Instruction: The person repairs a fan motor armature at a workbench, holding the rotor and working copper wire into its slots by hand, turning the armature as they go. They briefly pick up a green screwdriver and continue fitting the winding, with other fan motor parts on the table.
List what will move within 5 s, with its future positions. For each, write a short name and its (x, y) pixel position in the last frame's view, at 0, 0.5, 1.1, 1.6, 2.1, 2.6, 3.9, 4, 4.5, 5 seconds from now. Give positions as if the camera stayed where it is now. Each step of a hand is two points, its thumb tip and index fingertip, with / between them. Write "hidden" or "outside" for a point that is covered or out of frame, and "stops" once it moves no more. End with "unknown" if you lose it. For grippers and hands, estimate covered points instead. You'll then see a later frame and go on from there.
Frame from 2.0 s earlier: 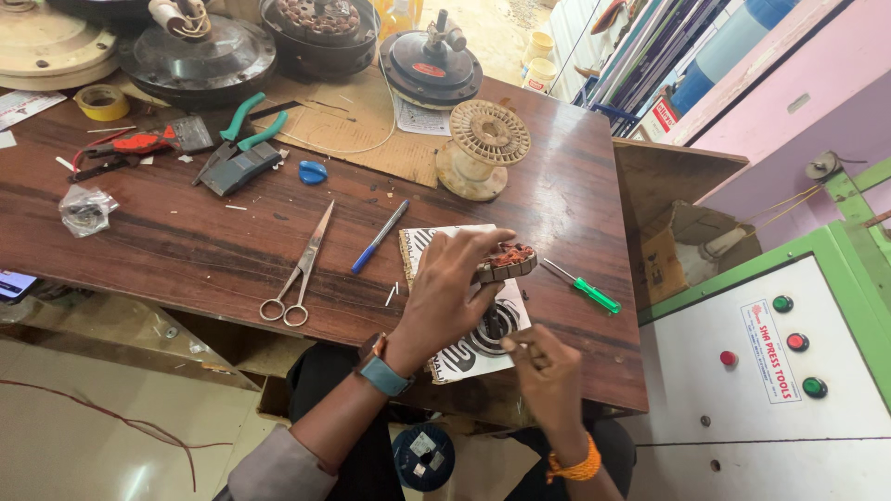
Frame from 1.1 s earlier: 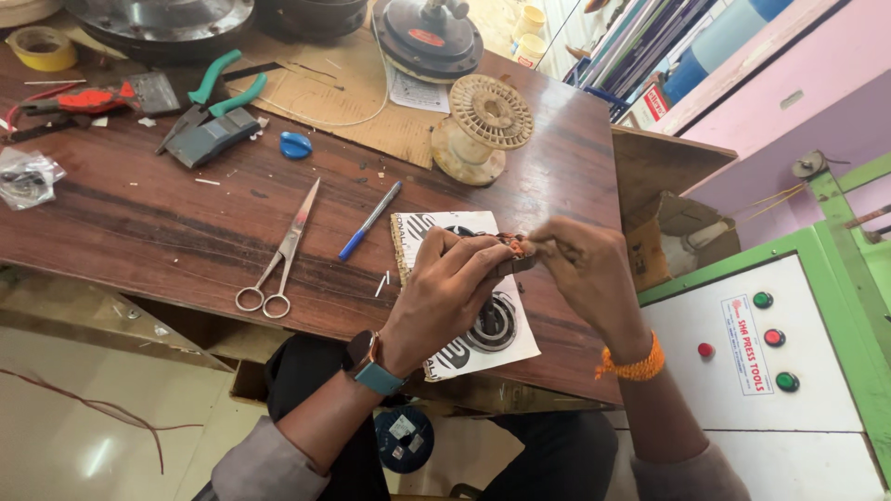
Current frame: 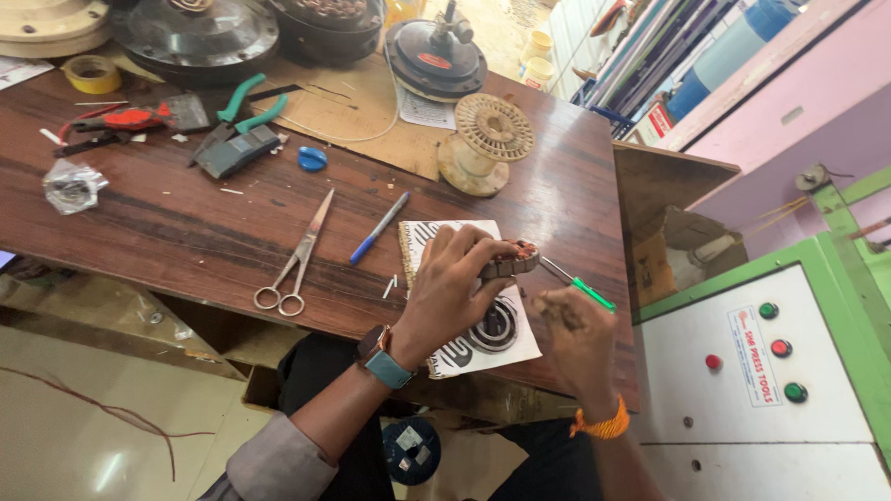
left hand: (511, 284)/(511, 246) (512, 280)/(484, 204) (493, 262)/(492, 207) (506, 283)/(510, 227) (501, 283)/(515, 245) (497, 266)/(473, 181) (514, 288)/(489, 207) (506, 269)/(470, 182) (499, 265)/(499, 206) (516, 288)/(505, 219)
right hand: (535, 300)/(536, 294) (515, 240)/(519, 235) (504, 279)/(509, 272) (522, 314)/(525, 316) (540, 242)/(547, 244) (518, 254)/(527, 249) (516, 238)/(516, 234) (508, 236)/(509, 232) (509, 272)/(515, 267) (515, 330)/(518, 332)

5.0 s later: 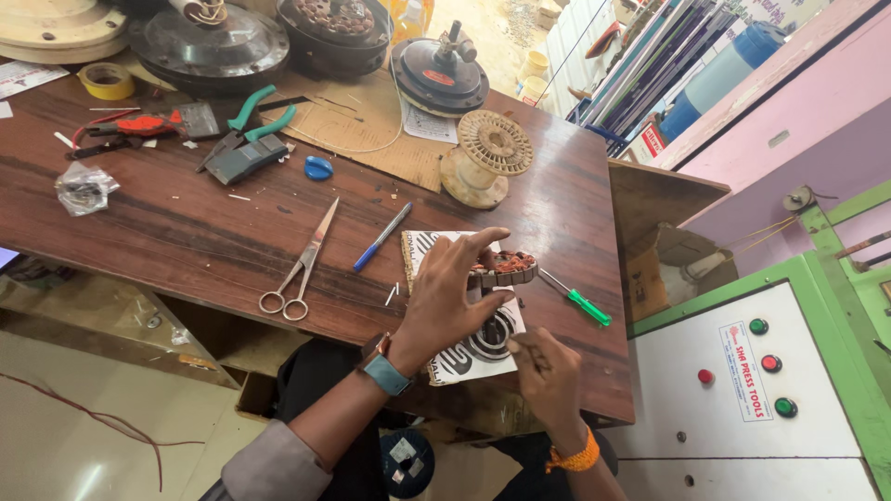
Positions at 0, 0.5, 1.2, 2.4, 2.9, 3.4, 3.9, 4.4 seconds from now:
left hand: (515, 297)/(505, 230) (502, 292)/(512, 260) (499, 275)/(494, 208) (507, 272)/(477, 194) (502, 269)/(514, 238) (505, 290)/(512, 232) (511, 279)/(473, 188) (496, 273)/(504, 222)
right hand: (512, 340)/(515, 342) (550, 257)/(547, 251) (509, 290)/(515, 285) (516, 243)/(517, 237) (503, 306)/(507, 301) (552, 283)/(559, 282) (520, 245)/(518, 239) (510, 289)/(519, 286)

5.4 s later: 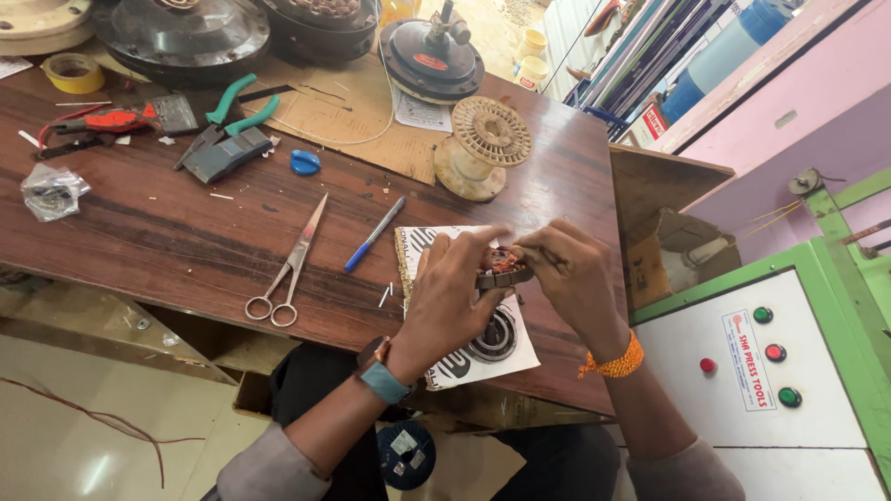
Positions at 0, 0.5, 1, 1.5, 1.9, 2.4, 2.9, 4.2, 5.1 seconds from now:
fan motor armature with copper windings: (503, 270) (496, 267) (505, 268) (505, 268) (506, 270) (498, 266) (492, 268) (466, 270) (476, 268)
left hand: (511, 297)/(503, 223) (495, 273)/(500, 208) (513, 297)/(511, 238) (513, 288)/(505, 236) (518, 294)/(496, 219) (495, 265)/(488, 197) (502, 294)/(502, 251) (451, 230)/(420, 179) (456, 252)/(461, 225)
right hand: (517, 247)/(521, 241) (507, 282)/(516, 276) (519, 309)/(529, 311) (531, 254)/(538, 248) (523, 243)/(530, 236) (507, 273)/(517, 267) (508, 306)/(517, 302) (464, 234)/(472, 233) (450, 290)/(460, 289)

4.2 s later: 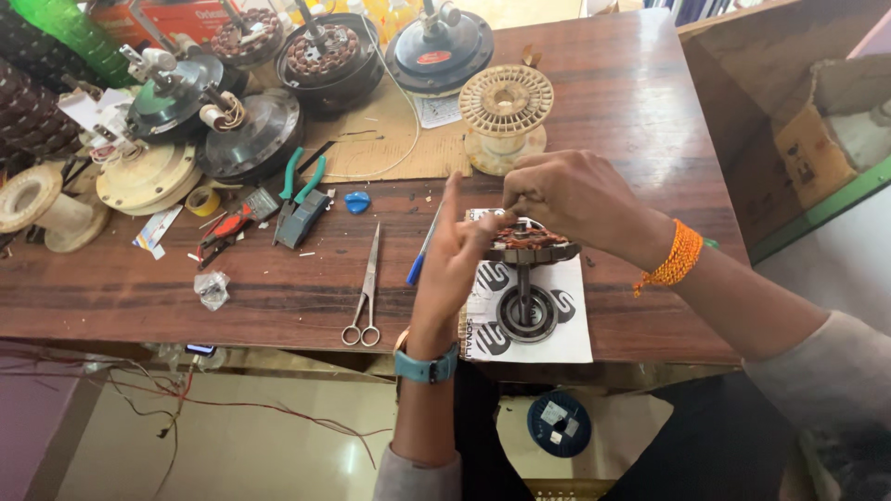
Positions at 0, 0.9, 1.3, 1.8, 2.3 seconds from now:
left hand: (492, 215)/(457, 174) (505, 234)/(505, 206) (533, 271)/(516, 222) (540, 263)/(515, 217) (505, 232)/(469, 168)
right hand: (509, 213)/(518, 209) (507, 274)/(515, 271) (555, 284)/(561, 280) (541, 231)/(546, 222) (515, 234)/(527, 226)

